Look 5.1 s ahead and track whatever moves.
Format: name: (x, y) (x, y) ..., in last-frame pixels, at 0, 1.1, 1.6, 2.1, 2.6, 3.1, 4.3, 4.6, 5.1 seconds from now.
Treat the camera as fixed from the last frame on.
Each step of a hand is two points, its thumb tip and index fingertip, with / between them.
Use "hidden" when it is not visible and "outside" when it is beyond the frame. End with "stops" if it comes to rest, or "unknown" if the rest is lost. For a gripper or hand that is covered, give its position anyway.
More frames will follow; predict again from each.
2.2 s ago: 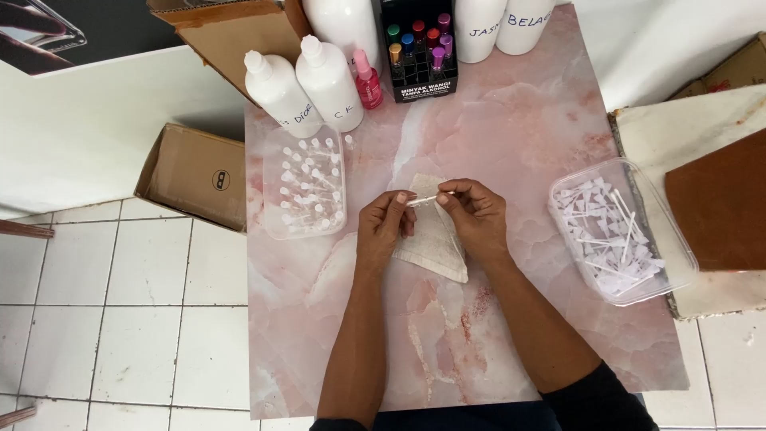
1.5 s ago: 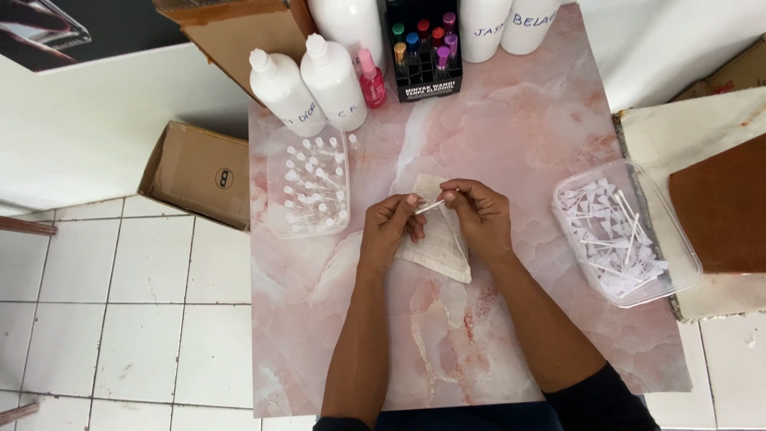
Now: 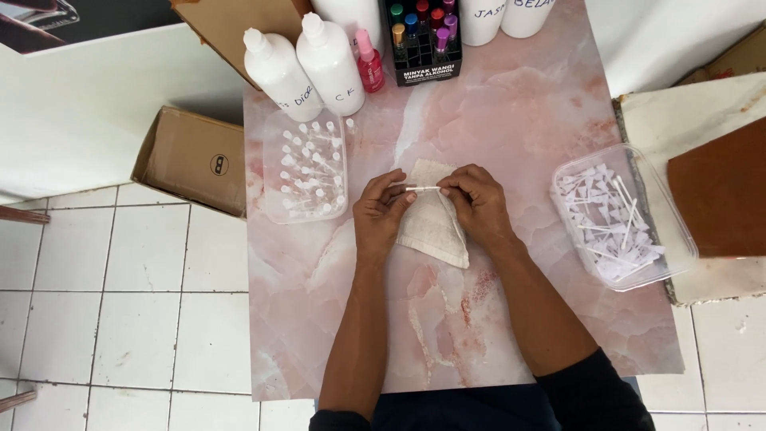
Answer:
white cotton swab: (429, 188) (435, 191) (433, 198) (428, 193) (430, 201) (481, 166) (426, 194) stops
left hand: (415, 193)/(403, 172) (407, 188)/(412, 188) (411, 190)/(414, 186) (409, 195)/(408, 184) (401, 189)/(409, 185) (395, 188)/(401, 183) (408, 193)/(409, 182) (409, 198)/(407, 183) (414, 203)/(411, 183)
right hand: (444, 183)/(438, 184) (451, 186)/(445, 189) (443, 190)/(437, 195) (447, 189)/(437, 194) (448, 190)/(435, 199) (474, 177)/(487, 157) (433, 196)/(425, 193) (436, 199)/(431, 190) (445, 194)/(432, 192)

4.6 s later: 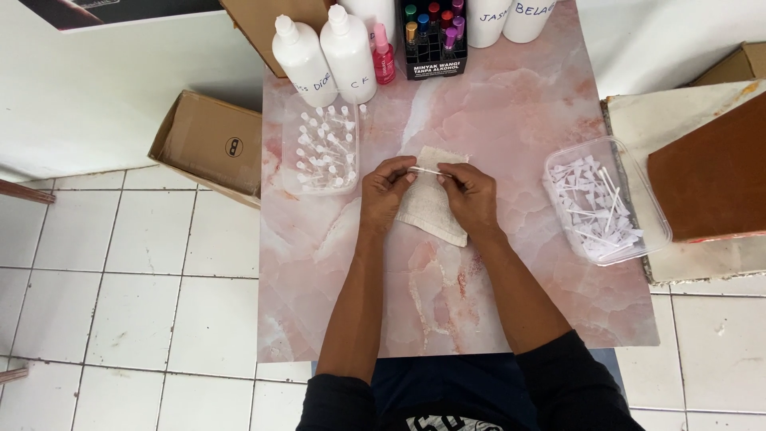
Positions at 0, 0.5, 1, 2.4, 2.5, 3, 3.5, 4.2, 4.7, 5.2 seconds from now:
white cotton swab: (432, 171) (430, 174) (433, 170) (440, 169) (438, 169) (429, 170) (433, 171) (454, 159) (473, 152) (457, 167)
left hand: (415, 173)/(415, 160) (419, 179)/(418, 160) (420, 178)/(415, 160) (396, 160)/(404, 158) (397, 160)/(404, 158) (413, 171)/(412, 158) (416, 170)/(412, 154) (408, 169)/(407, 159) (418, 172)/(415, 162) (422, 176)/(420, 165)
right hand: (440, 176)/(436, 166) (448, 172)/(437, 169) (445, 172)/(441, 169) (452, 172)/(443, 168) (452, 172)/(442, 169) (440, 174)/(436, 170) (449, 169)/(441, 170) (464, 163)/(457, 163) (460, 165)/(490, 139) (466, 162)/(474, 154)

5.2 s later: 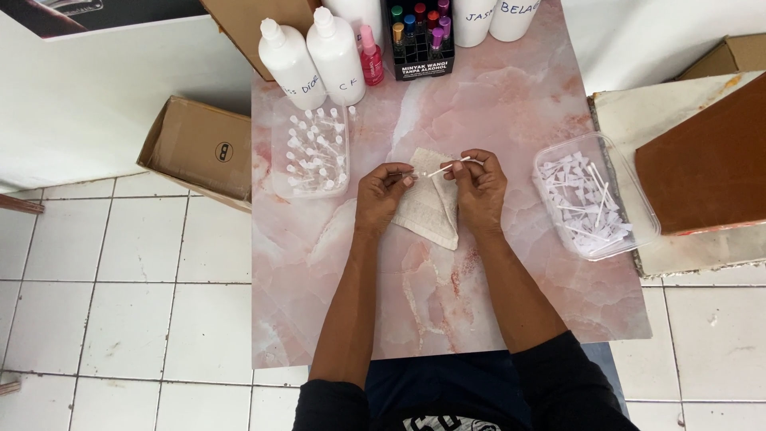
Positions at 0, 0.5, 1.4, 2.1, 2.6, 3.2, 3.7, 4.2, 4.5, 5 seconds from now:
white cotton swab: (448, 168) (431, 170) (420, 174) (425, 171) (426, 173) (427, 177) (423, 172) (429, 178) (427, 169) (427, 172)
left hand: (413, 177)/(411, 166) (412, 176)/(408, 163) (399, 172)/(403, 156) (408, 176)/(406, 154) (398, 172)/(399, 161) (396, 158)/(415, 177) (407, 176)/(413, 161) (401, 159)/(417, 181) (410, 176)/(412, 155) (400, 170)/(407, 160)
right hand: (456, 162)/(464, 154) (446, 166)/(446, 165) (436, 177)/(426, 173) (437, 176)/(429, 172) stops

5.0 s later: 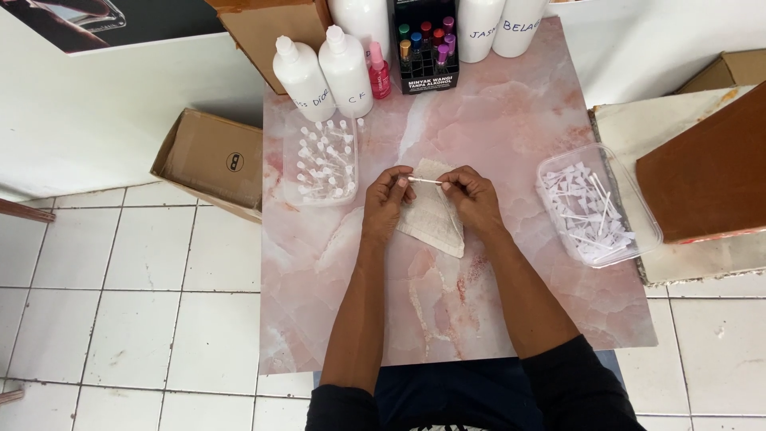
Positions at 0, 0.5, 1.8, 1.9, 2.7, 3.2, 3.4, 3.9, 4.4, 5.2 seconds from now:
left hand: (404, 179)/(411, 169) (413, 170)/(420, 188) (406, 174)/(418, 177) (409, 173)/(420, 178) (411, 183)/(415, 170) (414, 168)/(420, 191) (419, 166)/(425, 192) (414, 186)/(415, 173) (408, 166)/(418, 190) (412, 186)/(419, 173)

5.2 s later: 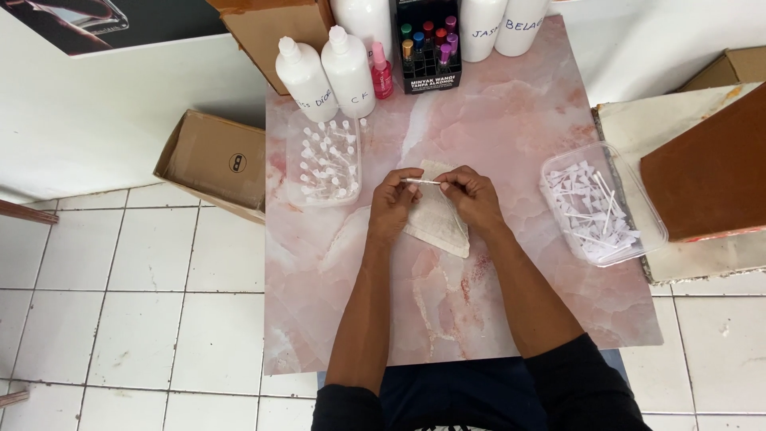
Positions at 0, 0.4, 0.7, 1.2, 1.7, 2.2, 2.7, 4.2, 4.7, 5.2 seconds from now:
left hand: (414, 186)/(421, 172) (416, 170)/(426, 188) (403, 168)/(429, 176) (414, 179)/(421, 176) (419, 186)/(425, 173) (416, 173)/(428, 181) (419, 186)/(415, 160) (418, 186)/(420, 172) (417, 170)/(422, 191) (419, 186)/(421, 175)

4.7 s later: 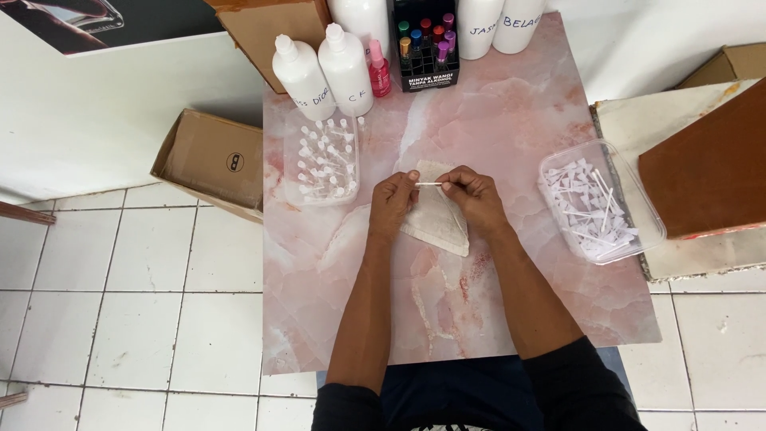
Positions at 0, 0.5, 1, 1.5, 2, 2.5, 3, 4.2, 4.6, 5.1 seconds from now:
white cotton swab: (434, 183) (428, 180) (440, 179) (451, 176) (452, 180) (463, 173) (460, 171) (473, 167) (488, 179) (507, 194)
left hand: (414, 169)/(419, 190) (416, 185)/(418, 174) (433, 191)/(427, 176) (433, 193)/(429, 179) (436, 194)/(430, 180) (435, 191)/(427, 178) (431, 189)/(425, 176) (430, 192)/(422, 180) (433, 192)/(423, 181) (433, 197)/(424, 183)
right hand: (442, 185)/(437, 182) (439, 183)/(434, 178) (444, 178)/(443, 170) (458, 167)/(462, 165) (444, 180)/(455, 179) (467, 167)/(476, 170) (465, 164)/(472, 166) (464, 173)/(466, 166) (493, 180)/(499, 163) (443, 202)/(446, 179)

